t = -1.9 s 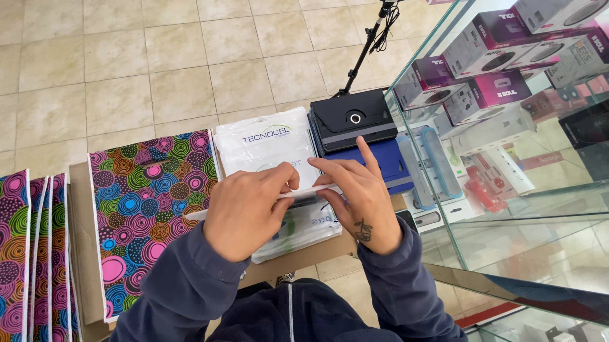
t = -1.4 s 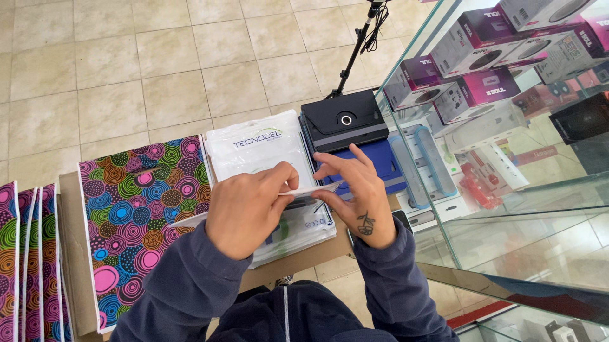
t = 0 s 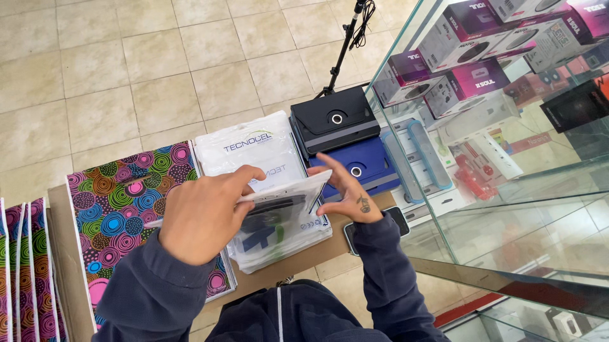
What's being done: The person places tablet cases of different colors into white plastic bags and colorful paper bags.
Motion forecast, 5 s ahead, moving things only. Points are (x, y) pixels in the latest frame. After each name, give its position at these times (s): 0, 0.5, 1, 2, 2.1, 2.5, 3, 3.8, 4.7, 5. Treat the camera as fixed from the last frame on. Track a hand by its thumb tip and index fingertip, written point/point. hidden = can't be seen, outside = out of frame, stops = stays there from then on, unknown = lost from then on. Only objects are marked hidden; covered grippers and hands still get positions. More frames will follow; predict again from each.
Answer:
white plastic bag with black tablet case inside: (274, 211) (312, 176) (293, 163) (374, 146) (375, 148) (396, 137) (405, 143) (410, 155) (406, 149) (403, 146)
colorful circle-patterned bag: (133, 219) (133, 219) (133, 219) (133, 219) (128, 235) (166, 200) (174, 223) (198, 221) (175, 213) (207, 198)
left hand: (246, 209)/(257, 180) (333, 215)/(327, 218) (231, 211)/(219, 157) (219, 225)/(213, 221) (216, 225)/(208, 216) (222, 247)/(243, 229) (214, 263)/(233, 246) (162, 261)/(129, 264) (130, 228)/(131, 223) (130, 206)/(128, 204)
right hand: (314, 217)/(319, 154) (298, 207)/(298, 192) (317, 191)/(307, 174) (391, 195)/(399, 187) (393, 199)/(400, 193) (404, 191)/(413, 184) (404, 198)/(418, 186) (416, 208)/(427, 200) (418, 201)/(429, 195) (417, 200)/(426, 208)

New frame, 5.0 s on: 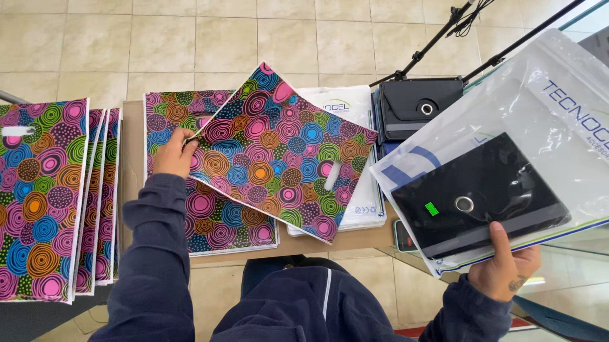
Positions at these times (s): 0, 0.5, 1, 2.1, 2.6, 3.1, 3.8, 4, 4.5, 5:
white plastic bag with black tablet case inside: (500, 161) (503, 172) (492, 189) (428, 184) (399, 182) (385, 163) (406, 46) (363, 67) (194, 180) hidden
colorful circle-patterned bag: (281, 157) (280, 150) (283, 146) (289, 152) (289, 188) (295, 201) (326, 164) (319, 171) (118, 248) outside
left hand: (195, 142)/(192, 139) (331, 219)/(318, 210) (311, 216)/(311, 206) (316, 234)/(324, 194) (348, 200)/(356, 182) (322, 137)/(316, 131) (240, 94)/(228, 75) (218, 114)/(201, 100) (25, 252)/(26, 242) outside
right hand: (497, 222)/(503, 233) (484, 232)/(497, 229) (475, 237)/(485, 234) (388, 215)/(408, 205) (353, 216)/(365, 204) (361, 223)/(361, 201) (441, 145)/(512, 100) (451, 136)/(509, 102) (353, 131)/(391, 95) outside

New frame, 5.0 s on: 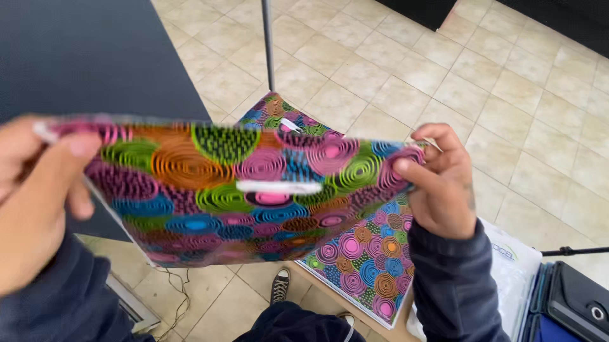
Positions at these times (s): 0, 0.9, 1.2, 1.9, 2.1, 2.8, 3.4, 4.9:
colorful circle-patterned bag: (243, 195) (264, 171) (325, 185) stops
black tablet case: (580, 304) (580, 304) (580, 304) (580, 304) (580, 304) (561, 294) (493, 339) outside
white Tecnocel plastic bag: (509, 280) (509, 280) (509, 280) (509, 280) (509, 280) (509, 280) (509, 280) (443, 259)
left hand: (92, 138)/(111, 141) (267, 124)/(269, 102) (287, 162)/(298, 143) (423, 325)/(433, 320) outside/(483, 332) (550, 303)/(528, 286) (460, 293)/(463, 299) (362, 252)/(372, 251)
right hand: (398, 163)/(419, 139) (300, 204)/(305, 202) (325, 204)/(330, 205) outside outside outside outside outside

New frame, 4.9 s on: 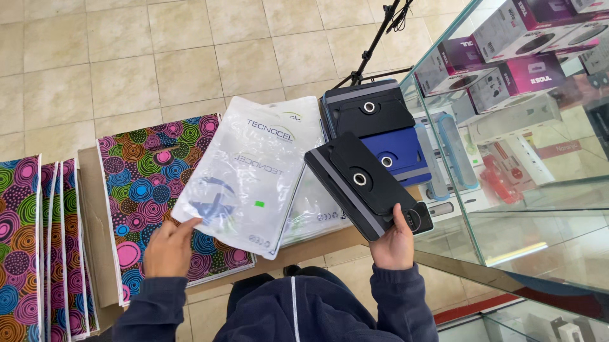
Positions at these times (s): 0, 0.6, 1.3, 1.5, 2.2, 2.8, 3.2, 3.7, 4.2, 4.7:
black tablet case: (362, 183) (372, 184) (372, 194) (381, 193) (356, 191) (354, 201) (354, 209) (362, 218) (350, 208) (298, 195)
white Tecnocel plastic bag: (249, 174) (233, 188) (252, 170) (251, 171) (248, 171) (252, 166) (243, 180) (241, 186) (246, 207) (272, 193)
left hand: (192, 230)/(201, 219) (173, 192)/(165, 177) (323, 192)/(306, 161) (322, 193)/(306, 164) (306, 194)/(302, 169) (297, 220)/(301, 175) (302, 236)/(295, 185) (327, 273)/(288, 191) (320, 280)/(301, 198) (309, 312)/(291, 203)
right hand: (398, 204)/(386, 190) (407, 204)/(393, 192) (409, 218)/(395, 206) (418, 218)/(404, 205) (383, 214)/(393, 193) (390, 209)/(395, 183) (396, 204)/(392, 183) (405, 198)/(396, 182) (390, 194)/(384, 179) (306, 218)/(340, 146)

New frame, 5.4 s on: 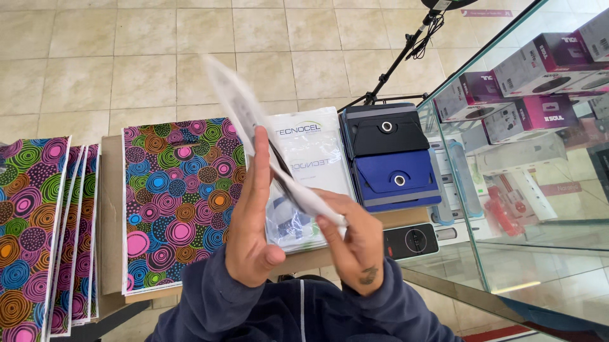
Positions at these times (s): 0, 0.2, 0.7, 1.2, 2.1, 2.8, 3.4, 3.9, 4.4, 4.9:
black tablet case: (284, 181) (310, 189) (310, 207) hidden hidden hidden hidden (311, 218) (295, 221) hidden
white Tecnocel plastic bag: (271, 161) (297, 172) (314, 200) (327, 204) (293, 210) (288, 220) (328, 213) (313, 212) (298, 208) (296, 213)
left hand: (276, 257)/(260, 145) (273, 203)/(219, 168) (268, 199)/(263, 193) (302, 217)/(280, 185) (285, 221)/(270, 187) (278, 226)/(263, 187) (310, 217)/(312, 169) (288, 215)/(293, 146) (285, 205)/(286, 137) (291, 204)/(299, 140)
right hand: (316, 222)/(320, 191) (395, 187)/(393, 180) (382, 186)/(424, 152) (316, 202)/(313, 177) (314, 203)/(290, 174) (300, 209)/(291, 179) (328, 202)/(321, 167) (329, 198)/(311, 162) (317, 196)/(308, 158) (308, 203)/(307, 157)

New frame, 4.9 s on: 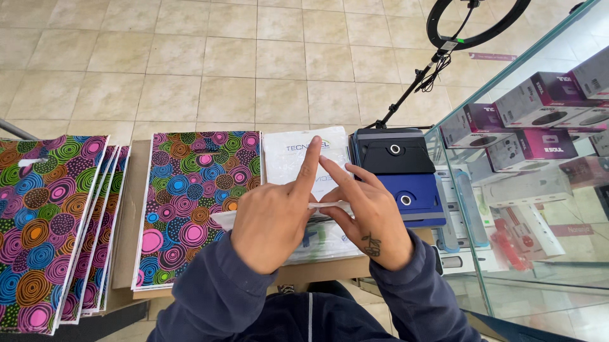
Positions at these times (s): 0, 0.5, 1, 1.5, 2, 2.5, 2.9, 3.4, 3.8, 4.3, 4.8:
black tablet case: hidden hidden hidden hidden (322, 221) (325, 209) (365, 189) (406, 202) (413, 195) (419, 200) (407, 211)
white Tecnocel plastic bag: (309, 214) (325, 216) (328, 211) (330, 209) (315, 208) (325, 203) (375, 145) (408, 164) (419, 159) (430, 163) (423, 176)
colorful circle-patterned bag: (198, 204) (198, 204) (198, 204) (198, 204) (198, 204) (198, 204) (198, 204) (198, 204) (246, 182) (245, 206) (243, 199)
left hand: (304, 208)/(317, 147) (318, 216)/(335, 156) (329, 212)/(345, 156) (332, 208)/(355, 153) (314, 222)/(333, 159) (295, 173)/(354, 161) (246, 175)/(233, 168) (258, 226)/(251, 219) (249, 239)/(272, 224) (213, 250)/(234, 239) (298, 264)/(294, 250)
right hand: (321, 206)/(324, 162) (330, 208)/(335, 171) (346, 209)/(355, 172) (339, 210)/(354, 166) (351, 206)/(371, 157) (319, 238)/(320, 196) (383, 198)/(386, 198) (424, 210)/(428, 212) (431, 206)/(435, 207) (439, 210)/(442, 218) (433, 220)/(433, 227)

